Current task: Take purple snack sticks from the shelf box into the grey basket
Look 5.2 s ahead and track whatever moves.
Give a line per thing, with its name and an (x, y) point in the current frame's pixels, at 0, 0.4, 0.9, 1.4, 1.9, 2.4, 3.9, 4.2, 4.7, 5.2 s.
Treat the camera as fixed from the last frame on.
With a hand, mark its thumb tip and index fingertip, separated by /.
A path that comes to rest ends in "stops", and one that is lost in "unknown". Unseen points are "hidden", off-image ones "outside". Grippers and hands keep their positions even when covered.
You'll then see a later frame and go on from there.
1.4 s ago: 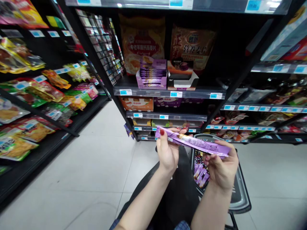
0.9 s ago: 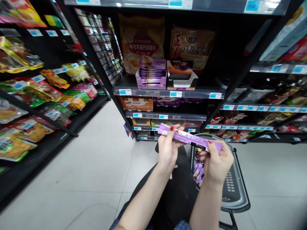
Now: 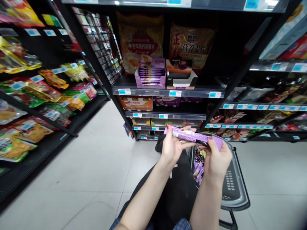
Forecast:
purple snack stick: (193, 137) (194, 136) (203, 138) (203, 138) (202, 145) (197, 154) (179, 130) (171, 127) (167, 126) (198, 157)
left hand: (171, 125)/(190, 127) (172, 125)/(187, 124) (169, 121)/(176, 119) (181, 131)/(182, 129) (182, 152)/(185, 142) (188, 178)/(193, 175) (167, 121)/(169, 125) (171, 124)/(168, 121) (171, 123)/(170, 119) (193, 172)/(198, 171)
right hand: (208, 137)/(210, 139) (213, 137)/(211, 140) (229, 140)/(225, 144) (225, 140)/(223, 143) (218, 143)/(228, 139) (210, 139)/(218, 135) (195, 137)/(196, 134) (184, 138)/(182, 136) (186, 137)/(185, 136) (216, 139)/(215, 142)

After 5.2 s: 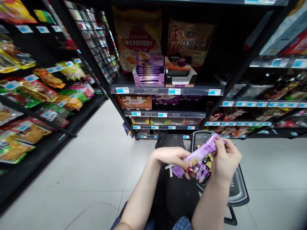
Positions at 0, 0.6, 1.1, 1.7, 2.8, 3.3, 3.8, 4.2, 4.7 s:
purple snack stick: (199, 156) (200, 148) (200, 150) (199, 152) (207, 144) (206, 145) (201, 142) (200, 141) (209, 141)
left hand: (194, 170)/(199, 169) (206, 160)/(207, 162) (205, 178)/(209, 164) (203, 179)/(211, 161) (210, 163)/(208, 165) (206, 157)/(208, 168) (202, 150)/(205, 164) (201, 160)/(201, 167) (193, 149)/(190, 145)
right hand: (216, 137)/(215, 140) (203, 140)/(204, 140) (205, 138)/(205, 140) (204, 137)/(205, 143) (211, 136)/(210, 142) (209, 136)/(209, 142) (197, 142)/(201, 140) (195, 146)/(198, 143) (210, 137)/(212, 139)

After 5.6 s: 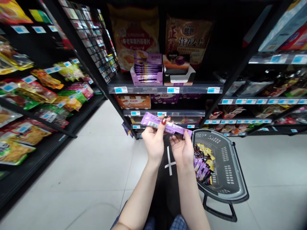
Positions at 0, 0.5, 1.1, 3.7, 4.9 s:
purple snack stick: (166, 126) (173, 128) (199, 136) hidden hidden
purple snack stick: hidden hidden hidden (163, 63) (188, 141)
left hand: (166, 119)/(164, 115) (160, 119)/(164, 117) (194, 145)/(210, 142) (165, 72)/(164, 68) (164, 130)/(167, 120)
right hand: (184, 128)/(181, 130) (190, 130)/(183, 130) (204, 134)/(201, 135) unknown

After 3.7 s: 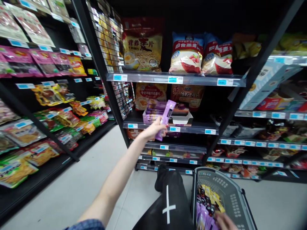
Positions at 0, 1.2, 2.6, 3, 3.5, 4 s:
purple snack stick: (166, 119) (178, 194) (178, 189) (180, 189) stops
left hand: (167, 125)/(166, 121) (160, 183)/(164, 171) (161, 175)/(163, 169) (163, 176)/(165, 170) (165, 178)/(166, 171) (165, 178)/(166, 172)

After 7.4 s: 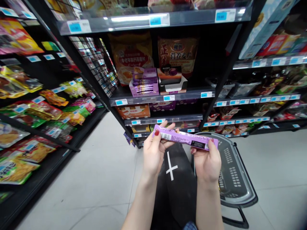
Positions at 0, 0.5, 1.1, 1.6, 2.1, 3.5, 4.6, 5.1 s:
purple snack stick: (185, 138) (186, 138) (187, 138) (187, 138) (194, 143) (197, 150) (198, 152) (200, 149)
left hand: (160, 128)/(167, 121) (161, 128)/(169, 122) (162, 128)/(169, 122) (163, 129)/(169, 122) (169, 135)/(169, 129) (197, 168)/(195, 165) (197, 148)/(203, 158) (200, 151)/(199, 158)
right hand: (208, 138)/(202, 138) (209, 138)/(204, 138) (210, 137)/(204, 138) (210, 138)/(205, 138) (224, 143)/(210, 135) (202, 140)/(199, 136) (210, 141)/(205, 144) (211, 141)/(206, 139)

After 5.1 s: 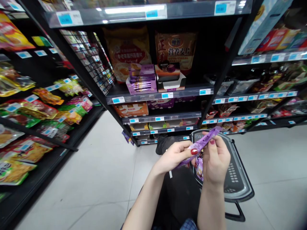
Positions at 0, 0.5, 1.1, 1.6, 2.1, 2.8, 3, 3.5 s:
purple snack stick: (199, 147) (197, 144) (187, 136) (185, 137) (160, 133) (158, 130) (154, 129) (151, 132)
left hand: (199, 149)/(198, 156) (195, 148)/(199, 151) (182, 137)/(188, 133) (184, 137)/(186, 137) (155, 128)/(156, 131) (161, 126)/(164, 129) (155, 124)/(159, 125) (147, 124)/(153, 121)
right hand: (210, 139)/(205, 136) (206, 138)/(206, 132) (188, 140)/(189, 134) (186, 139)/(183, 142) (164, 142)/(162, 143) (163, 141)/(162, 141) (164, 143)/(160, 139) (166, 142)/(165, 138)

